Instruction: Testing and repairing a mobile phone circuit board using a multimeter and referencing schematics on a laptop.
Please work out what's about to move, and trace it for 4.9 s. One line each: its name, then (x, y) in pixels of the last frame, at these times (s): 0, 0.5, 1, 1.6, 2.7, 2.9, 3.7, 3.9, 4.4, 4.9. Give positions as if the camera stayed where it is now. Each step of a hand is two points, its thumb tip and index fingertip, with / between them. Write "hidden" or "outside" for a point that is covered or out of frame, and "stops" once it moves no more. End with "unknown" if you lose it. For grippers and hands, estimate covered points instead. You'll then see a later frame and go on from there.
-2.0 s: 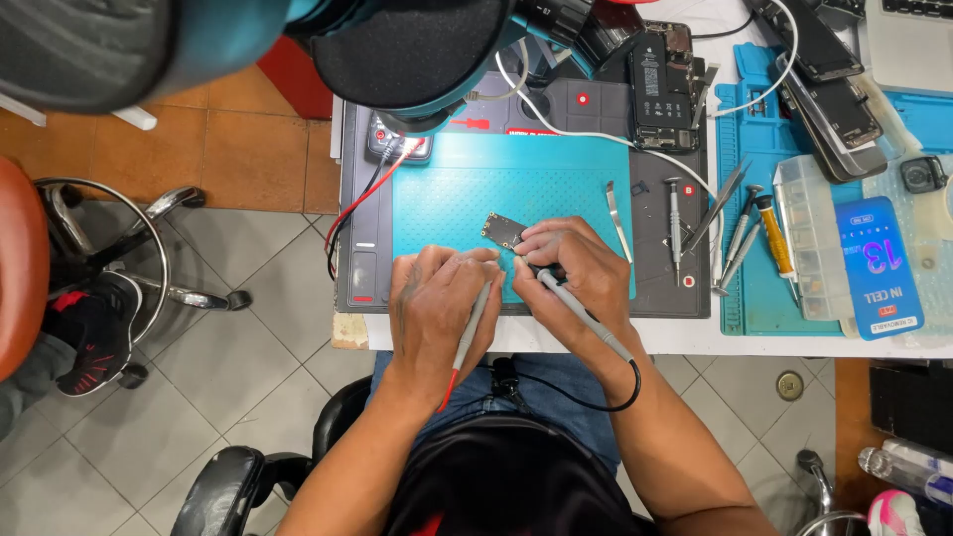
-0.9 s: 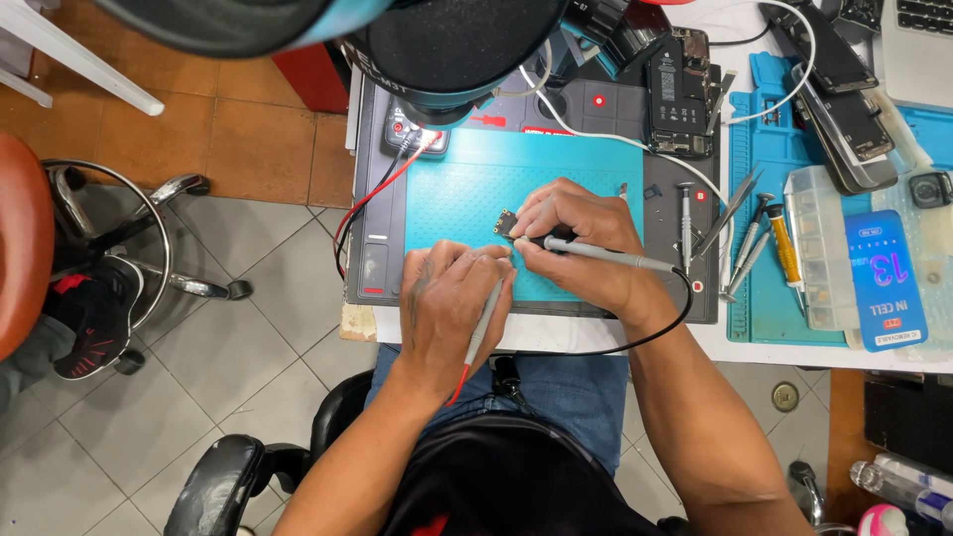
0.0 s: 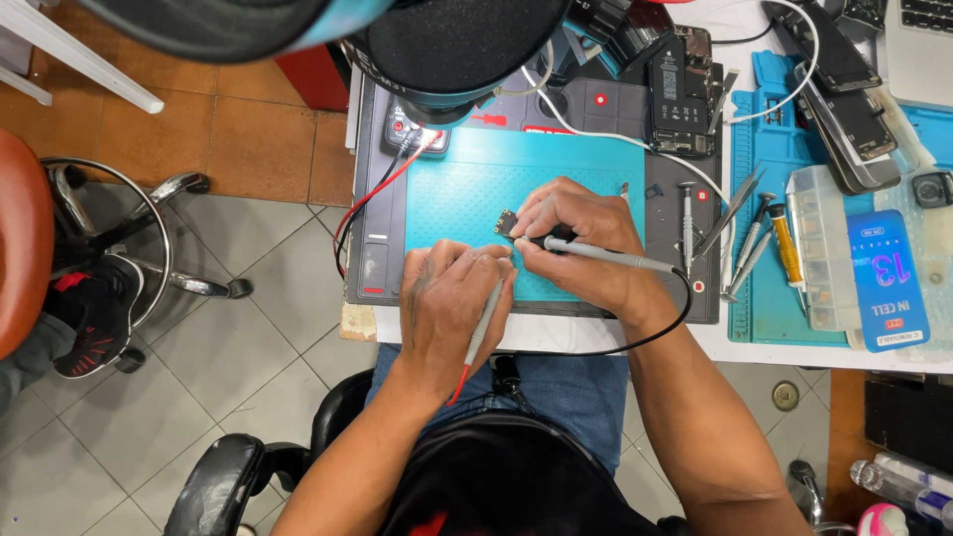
right hand: (519, 238)/(533, 236) (518, 239)/(532, 239) (521, 233)/(535, 235) (530, 238)/(547, 242) (531, 227)/(550, 233) stops

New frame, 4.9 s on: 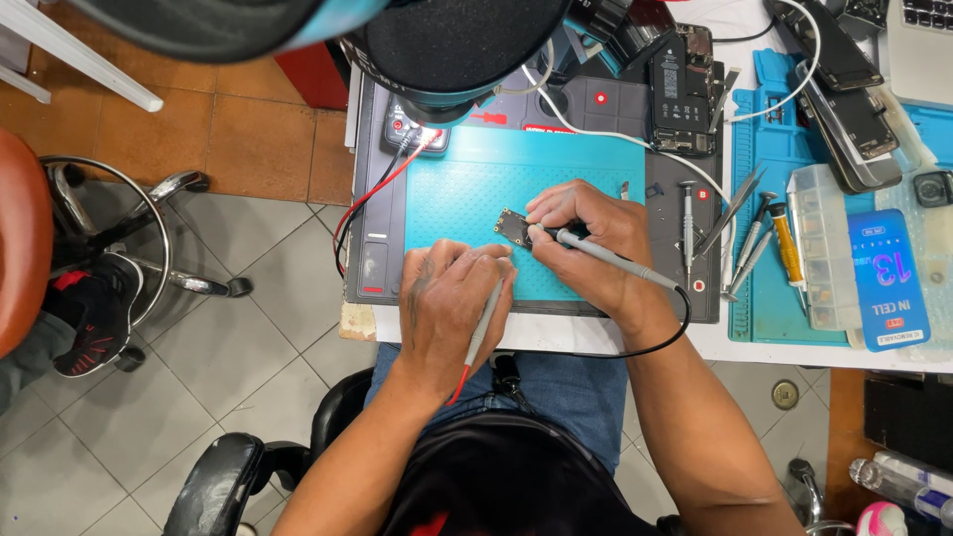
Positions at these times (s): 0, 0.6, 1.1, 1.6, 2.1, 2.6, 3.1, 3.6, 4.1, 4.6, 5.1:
grey multimeter probe with black lead: (609, 258) (609, 257) (607, 257) (610, 278) (615, 267) stops
right hand: (529, 222)/(549, 230) (528, 220)/(550, 230) (528, 220)/(549, 230) (594, 197)/(595, 206) (686, 210)/(665, 164) outside outside outside outside outside outside

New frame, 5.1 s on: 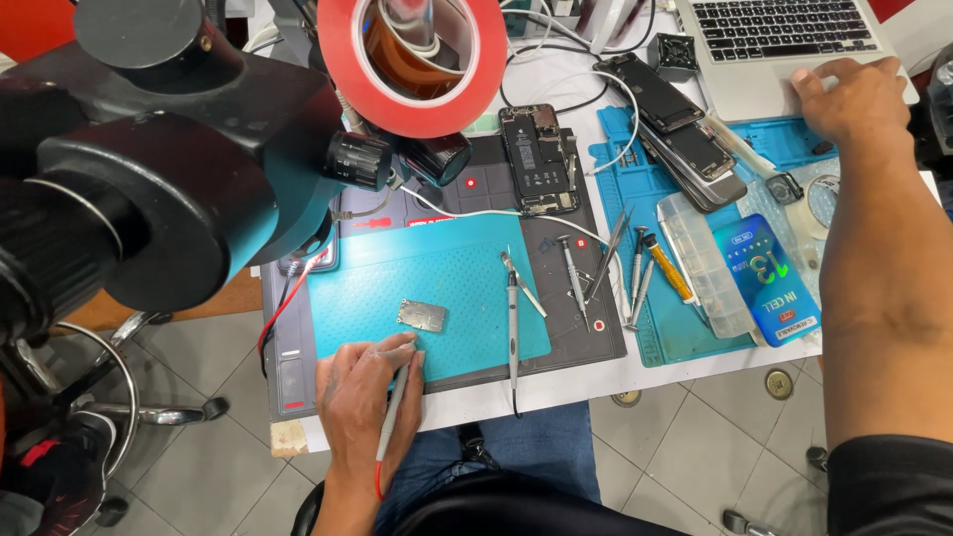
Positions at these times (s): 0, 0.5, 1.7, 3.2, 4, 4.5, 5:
grey multimeter probe with red lead: (392, 414) (392, 414) (391, 412) (383, 428) (391, 424) (405, 420) (409, 432)
left hand: (416, 350)/(413, 356) (417, 351)/(414, 357) (414, 354)/(409, 359) (418, 367)/(410, 361) (437, 378)/(417, 368) (447, 381)/(422, 372) (446, 390)/(428, 386)
right hand: (798, 69)/(819, 77) (769, 71)/(801, 50) (685, 86)/(746, 49) (687, 88)/(741, 61) stops

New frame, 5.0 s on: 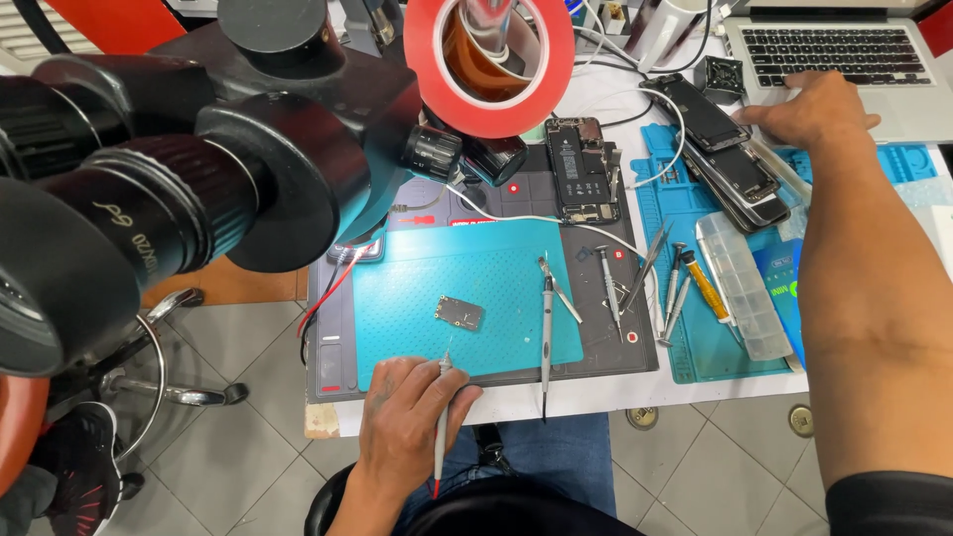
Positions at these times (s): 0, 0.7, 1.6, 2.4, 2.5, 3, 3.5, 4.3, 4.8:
grey multimeter probe with red lead: (442, 424) (430, 426) (517, 419) (403, 439) (380, 431) (367, 443) (363, 452) stops
left hand: (480, 388)/(463, 381) (446, 383)/(455, 394) (502, 381)/(531, 377) (443, 400)/(425, 380) (406, 390)/(408, 375) (385, 385)/(404, 400) (388, 397)/(403, 408) stops

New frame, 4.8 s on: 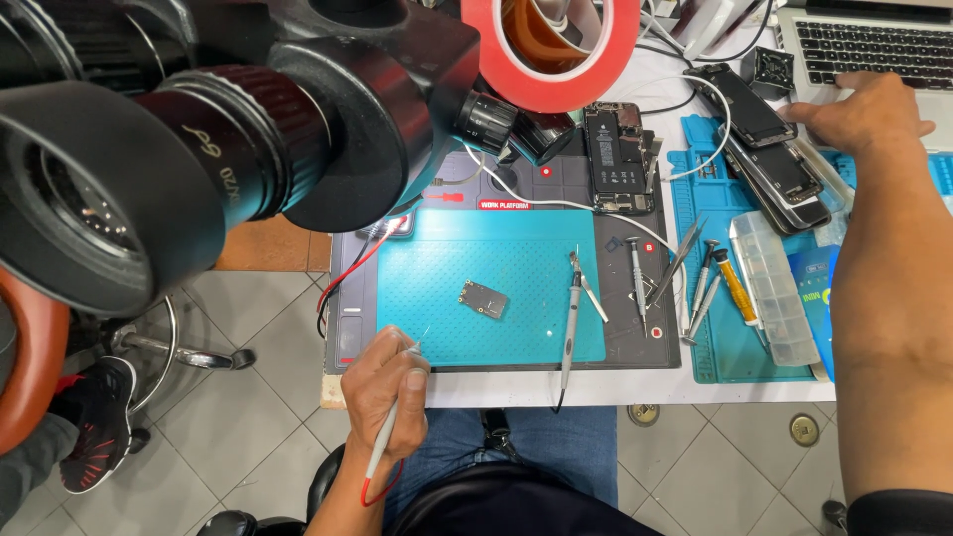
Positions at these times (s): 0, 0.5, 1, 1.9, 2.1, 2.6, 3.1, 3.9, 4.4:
grey multimeter probe with red lead: (384, 429) (389, 431) (390, 430) (390, 431) (390, 430) (393, 426) (333, 250) (379, 258) (338, 292)
digital multimeter: (387, 225) (387, 225) (387, 225) (387, 225) (387, 225) (387, 225) (387, 225) (440, 233) (449, 228)
left hand: (415, 372)/(425, 390) (420, 367)/(427, 389) (423, 365)/(428, 386) (425, 367)/(427, 386) (425, 367)/(427, 386) (426, 364)/(431, 378) (415, 247)/(324, 195) (407, 277)/(378, 246) (390, 291)/(345, 240)

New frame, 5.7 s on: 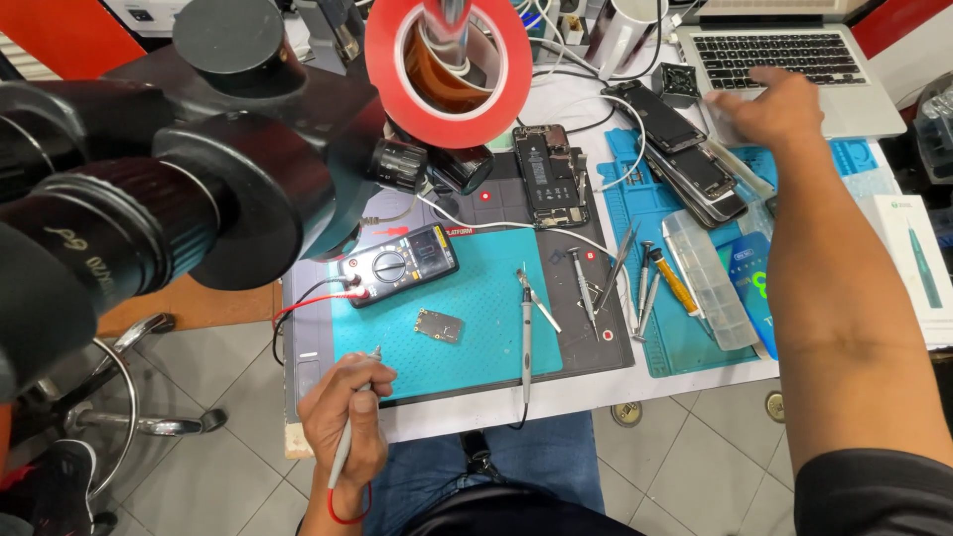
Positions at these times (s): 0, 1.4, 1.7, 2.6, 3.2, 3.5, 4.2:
grey multimeter probe with red lead: (347, 438) (360, 381) (361, 380) (354, 394) (361, 384) (356, 405) (358, 430)
left hand: (362, 393)/(395, 377) (359, 374)/(387, 376) (361, 375)/(387, 377) (341, 401)/(381, 389) (360, 377)/(385, 384) (364, 381)/(392, 377) (376, 387)/(400, 376)
right hand: (710, 93)/(754, 76) (910, 8)/(869, 42) (896, 8)/(860, 49) outside/(880, 15) outside/(840, 33) (778, 97)/(770, 80) (742, 103)/(741, 88)

